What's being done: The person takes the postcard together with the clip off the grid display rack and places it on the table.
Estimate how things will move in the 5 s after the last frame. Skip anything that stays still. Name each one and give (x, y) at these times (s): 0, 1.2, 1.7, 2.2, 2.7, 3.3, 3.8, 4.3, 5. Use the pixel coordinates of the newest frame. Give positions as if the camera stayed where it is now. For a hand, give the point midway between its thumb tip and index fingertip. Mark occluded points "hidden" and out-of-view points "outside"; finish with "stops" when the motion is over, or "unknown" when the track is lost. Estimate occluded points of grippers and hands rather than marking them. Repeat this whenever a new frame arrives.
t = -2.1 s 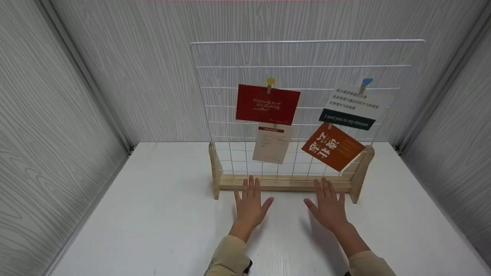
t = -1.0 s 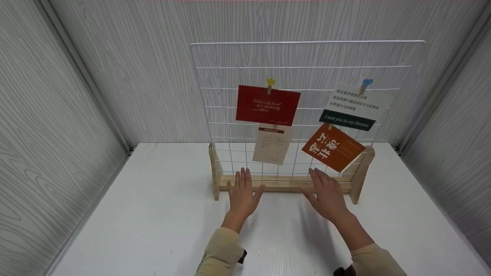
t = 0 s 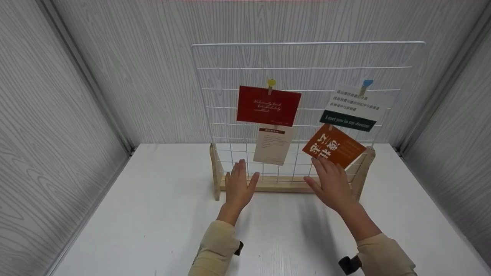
left hand: (248, 162) (238, 149) (237, 143) (235, 139) (234, 134) (233, 127) (234, 123) (236, 119) (238, 115)
right hand: (304, 164) (306, 150) (305, 142) (304, 136) (304, 127) (299, 117) (295, 107) (290, 97) (283, 85)

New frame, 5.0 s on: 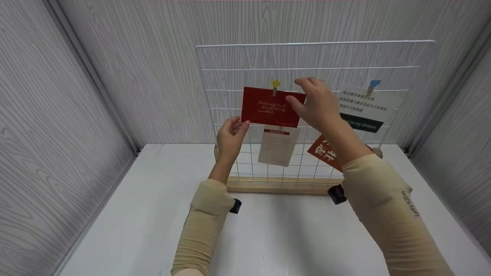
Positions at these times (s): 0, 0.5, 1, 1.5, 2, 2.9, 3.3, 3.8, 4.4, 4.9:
wooden clip with yellow heart: (275, 87) (275, 87) (275, 87) (275, 87) (275, 87) (276, 88) (280, 87) (282, 86) (288, 83) (293, 81)
right hand: (287, 86) (282, 83) (276, 81) (273, 79) (271, 78) (272, 78) (276, 77) (277, 77) (285, 72) (290, 71)

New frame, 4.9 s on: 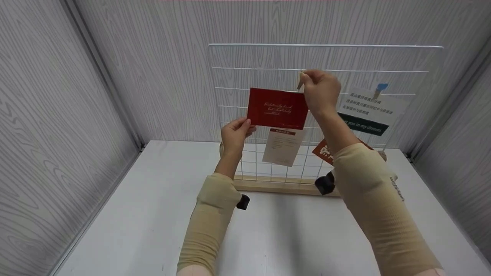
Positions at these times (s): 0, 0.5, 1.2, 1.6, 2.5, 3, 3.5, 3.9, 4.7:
red postcard with cursive text: (278, 108) (275, 111) (267, 119) (263, 125) (248, 131) (239, 136) (232, 141) (223, 146) (204, 152)
wooden clip with yellow heart: (301, 82) (299, 84) (304, 92) (311, 95) (319, 102) (325, 109) (331, 116) (336, 123) (346, 134)
left hand: (247, 116) (244, 118) (237, 126) (234, 131) (220, 138) (211, 143) (204, 149) (195, 155) (177, 160)
right hand: (298, 71) (296, 75) (300, 82) (308, 86) (316, 93) (323, 99) (329, 108) (334, 114) (345, 124)

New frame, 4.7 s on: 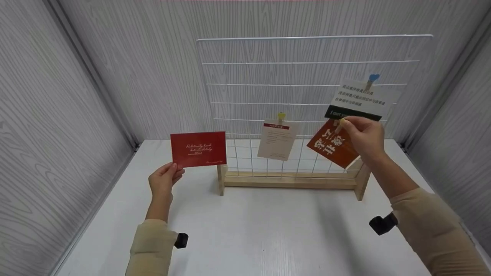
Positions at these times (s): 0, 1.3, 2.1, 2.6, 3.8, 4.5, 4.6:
red postcard with cursive text: (199, 150) (182, 159) (178, 169) (177, 176) (180, 183) (183, 186) (184, 187)
wooden clip with yellow heart: (340, 126) (355, 145) (361, 164) (370, 174) (368, 192) (365, 200) (365, 200)
left hand: (172, 159) (158, 171) (153, 179) (152, 185) (153, 191) (157, 193) (158, 194)
right hand: (338, 117) (353, 136) (360, 154) (366, 165) (365, 183) (362, 190) (362, 190)

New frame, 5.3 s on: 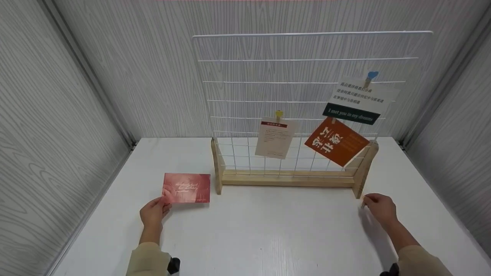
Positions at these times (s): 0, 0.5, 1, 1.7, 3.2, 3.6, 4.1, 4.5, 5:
red postcard with cursive text: (186, 188) (188, 191) (188, 193) (189, 196) (189, 197) stops
wooden clip with yellow heart: (364, 202) (364, 206) (361, 207) (361, 210) (364, 211) stops
right hand: (361, 193) (360, 197) (359, 201) (359, 202) (361, 203) (362, 203) (366, 202) (369, 202) (384, 195)

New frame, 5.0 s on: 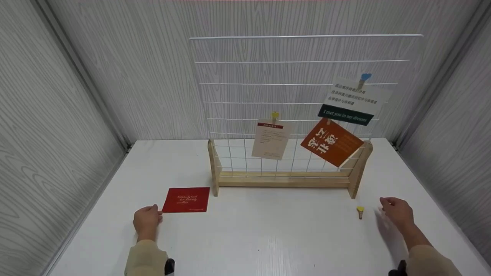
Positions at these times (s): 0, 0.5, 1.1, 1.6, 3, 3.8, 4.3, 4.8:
left hand: (152, 202) (151, 190) (157, 176) (167, 161) (216, 132) (253, 124) (269, 122) (287, 117)
right hand: (378, 194) (392, 184) (405, 163) (411, 140) (401, 106) (393, 96) (386, 88) (377, 77)

